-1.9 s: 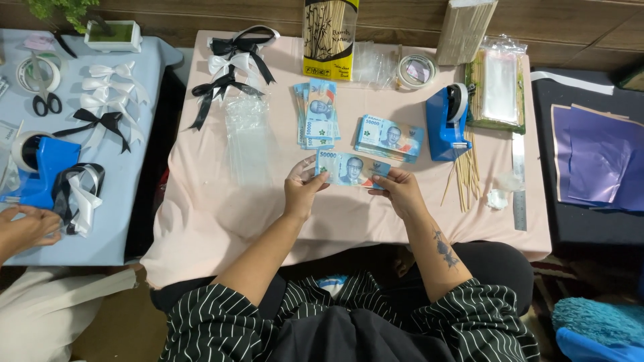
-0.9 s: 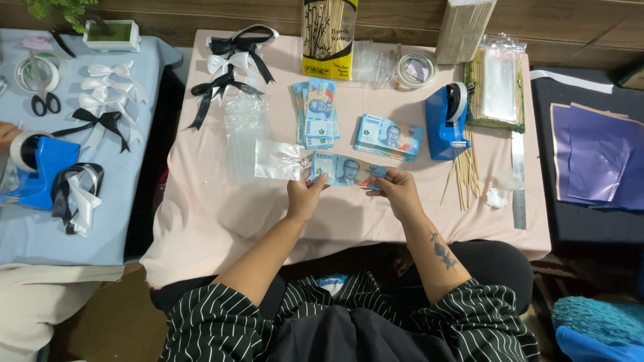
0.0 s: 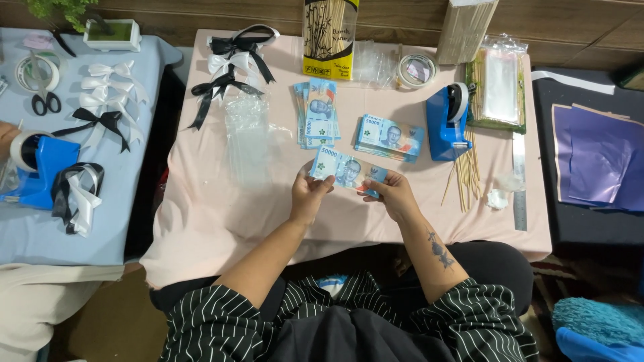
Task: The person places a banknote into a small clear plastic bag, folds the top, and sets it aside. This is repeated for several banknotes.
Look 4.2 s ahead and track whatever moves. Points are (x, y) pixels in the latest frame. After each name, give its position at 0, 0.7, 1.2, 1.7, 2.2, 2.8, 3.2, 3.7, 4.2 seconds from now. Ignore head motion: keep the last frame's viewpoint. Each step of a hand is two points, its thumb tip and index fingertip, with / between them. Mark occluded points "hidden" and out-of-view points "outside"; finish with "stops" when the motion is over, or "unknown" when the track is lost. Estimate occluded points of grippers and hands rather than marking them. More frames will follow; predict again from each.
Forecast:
blue 50000 banknote: (348, 172) (357, 181) (358, 180) (356, 179) (355, 178) (353, 177) (354, 182) stops
small clear plastic bag: (307, 157) (328, 161) (332, 164) (335, 167) (337, 169) (336, 169) (340, 172) stops
left hand: (335, 175)/(318, 162) (339, 178)/(330, 174) (347, 178)/(339, 176) (356, 183)/(344, 175) (354, 186)/(331, 169) (352, 186)/(330, 169) (356, 192)/(336, 174) (354, 194)/(339, 182) (354, 195)/(341, 184)
right hand: (364, 182)/(365, 176) (369, 197)/(372, 190) (371, 195)/(373, 187) (370, 193)/(371, 185) (373, 192)/(374, 183) (371, 194)/(373, 184) (375, 184)/(378, 174) (377, 186)/(377, 182) (386, 188)/(380, 181)

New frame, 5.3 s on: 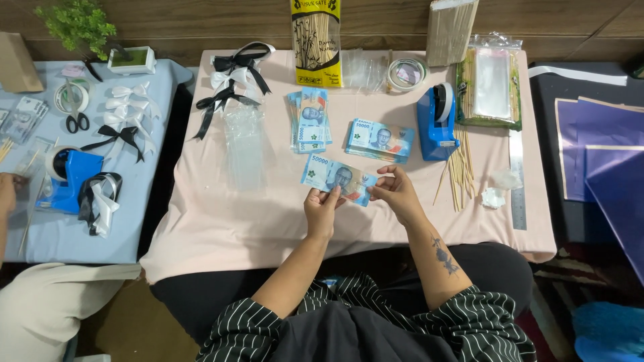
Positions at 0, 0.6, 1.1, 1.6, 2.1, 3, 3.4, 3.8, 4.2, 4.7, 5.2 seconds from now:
blue 50000 banknote: (339, 180) (341, 180) (337, 179) (336, 176) (329, 180) (331, 181) (332, 180) (347, 177) (353, 184) (348, 184) (343, 187)
small clear plastic bag: (329, 176) (331, 176) (328, 174) (329, 172) (324, 178) (328, 180) (331, 179) (346, 177) (353, 184) (351, 184) (346, 187)
left hand: (339, 185)/(333, 186) (344, 191)/(331, 180) (358, 196)/(340, 181) (355, 194)/(344, 186) (352, 190)/(345, 194) (359, 198)/(349, 200) (359, 197)/(346, 196) (339, 185)/(330, 183) (340, 192)/(329, 182) (325, 182)/(322, 184) (319, 184)/(315, 183)
right hand: (369, 190)/(379, 174) (363, 194)/(365, 183) (361, 192)/(367, 185) (364, 188)/(373, 176) (361, 190)/(369, 179) (362, 192)/(369, 179) (362, 193)/(367, 183) (374, 191)/(374, 185) (384, 190)/(387, 184) (396, 171)/(390, 176) (386, 190)/(390, 182)

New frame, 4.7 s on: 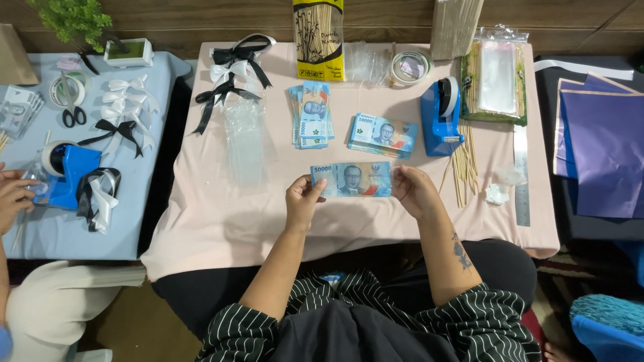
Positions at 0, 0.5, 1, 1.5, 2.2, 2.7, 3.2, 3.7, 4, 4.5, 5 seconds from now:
left hand: (327, 178)/(323, 180) (320, 180)/(317, 179) (308, 182)/(322, 183) (322, 191)/(327, 183) (323, 191)/(325, 184) (360, 178)/(362, 169) (361, 185)/(367, 167) (363, 186)/(369, 167) (363, 184)/(370, 156) (360, 184)/(370, 169) (356, 182)/(369, 169)
right hand: (399, 167)/(392, 172) (388, 187)/(392, 179) (385, 178)/(381, 177) (396, 186)/(382, 173) (332, 195)/(348, 176) (345, 199)/(363, 176) (367, 194)/(406, 173) (353, 198)/(376, 169) (354, 198)/(375, 170) (353, 199)/(378, 169) (355, 220)/(365, 187)

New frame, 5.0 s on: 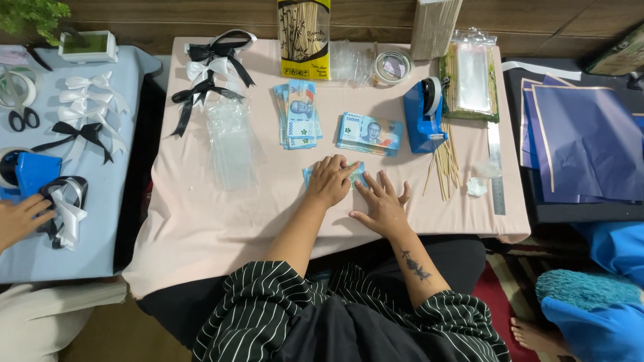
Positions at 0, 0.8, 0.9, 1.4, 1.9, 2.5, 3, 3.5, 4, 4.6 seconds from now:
blue 50000 banknote: (334, 177) (334, 179) (334, 181) (311, 142) (308, 129) (303, 114) stops
small clear plastic bag: (334, 177) (334, 179) (334, 181) (311, 142) (308, 129) (303, 114) stops
small clear plastic bag: hidden hidden hidden hidden (235, 145) (235, 145) (236, 158) (310, 196) (328, 193) (324, 190)
left hand: (346, 178)/(359, 165) (322, 196)/(322, 186) (319, 198)/(317, 193) (295, 163)/(296, 158) (298, 150)/(292, 143) (291, 152)/(295, 143) (239, 177)/(239, 174) (314, 199)/(315, 204) (328, 203)/(335, 191) (322, 201)/(324, 182)
right hand: (349, 216)/(356, 183) (352, 207)/(357, 190) (354, 206)/(356, 192) (369, 194)/(371, 195) (369, 196)/(371, 195) (369, 196)/(371, 194) (372, 198)/(373, 194) (372, 196)/(374, 194) (369, 189)/(373, 185) (353, 189)/(356, 188)

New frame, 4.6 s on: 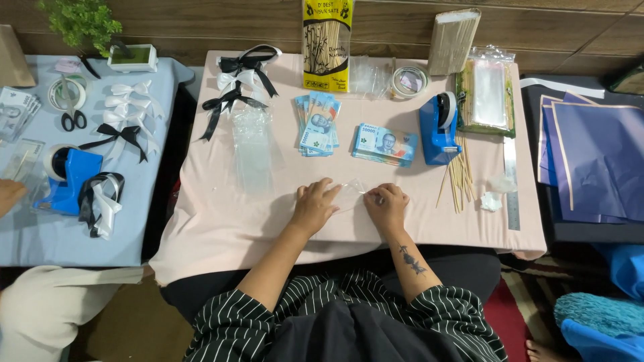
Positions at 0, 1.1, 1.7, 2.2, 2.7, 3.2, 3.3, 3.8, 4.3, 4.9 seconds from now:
small clear plastic bag: (339, 196) (345, 193) (336, 197) (330, 195) (327, 201) (325, 197) (325, 197) (323, 203) (326, 200) (325, 195)
left hand: (336, 207)/(339, 188) (330, 209)/(337, 198) (342, 206)/(349, 176) (335, 202)/(339, 194) (332, 204)/(337, 194) (334, 183)/(333, 183) (333, 182)/(332, 182) (337, 183)/(338, 182) (339, 193)/(341, 186) (339, 185)/(337, 168)
right hand: (367, 196)/(370, 195) (381, 189)/(380, 193) (359, 187)/(359, 187) (345, 198)/(347, 191) (345, 204)/(346, 197) (343, 203)/(346, 200) (343, 203)/(347, 200) (361, 184)/(351, 184) (345, 194)/(347, 194) (343, 198)/(347, 194)

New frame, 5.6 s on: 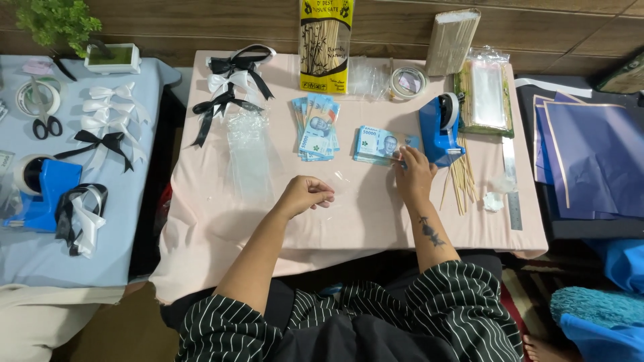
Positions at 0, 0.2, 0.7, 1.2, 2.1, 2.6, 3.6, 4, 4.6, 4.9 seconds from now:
small clear plastic bag: (322, 193) (323, 192) (322, 192) (317, 195) (308, 205) (306, 202) (308, 156) (314, 160) stops
blue 50000 banknote: (387, 145) (388, 144) (378, 184) (382, 185) (362, 199) (358, 196) (341, 167) (332, 167) stops
left hand: (331, 196)/(331, 191) (331, 196)/(330, 190) (334, 196)/(333, 190) (329, 196)/(328, 188) (329, 208)/(328, 201) (325, 202)/(327, 198) (335, 177)/(326, 182) (331, 168)/(322, 165) (336, 171)/(328, 168) (340, 176)/(331, 171)
right hand: (398, 161)/(401, 148) (404, 157)/(403, 157) (394, 186)/(406, 177) (402, 187)/(405, 181) (382, 195)/(379, 186) (378, 190)/(375, 182) (363, 178)/(366, 167) (356, 181)/(358, 168) (345, 184)/(354, 177) (350, 182)/(358, 177)

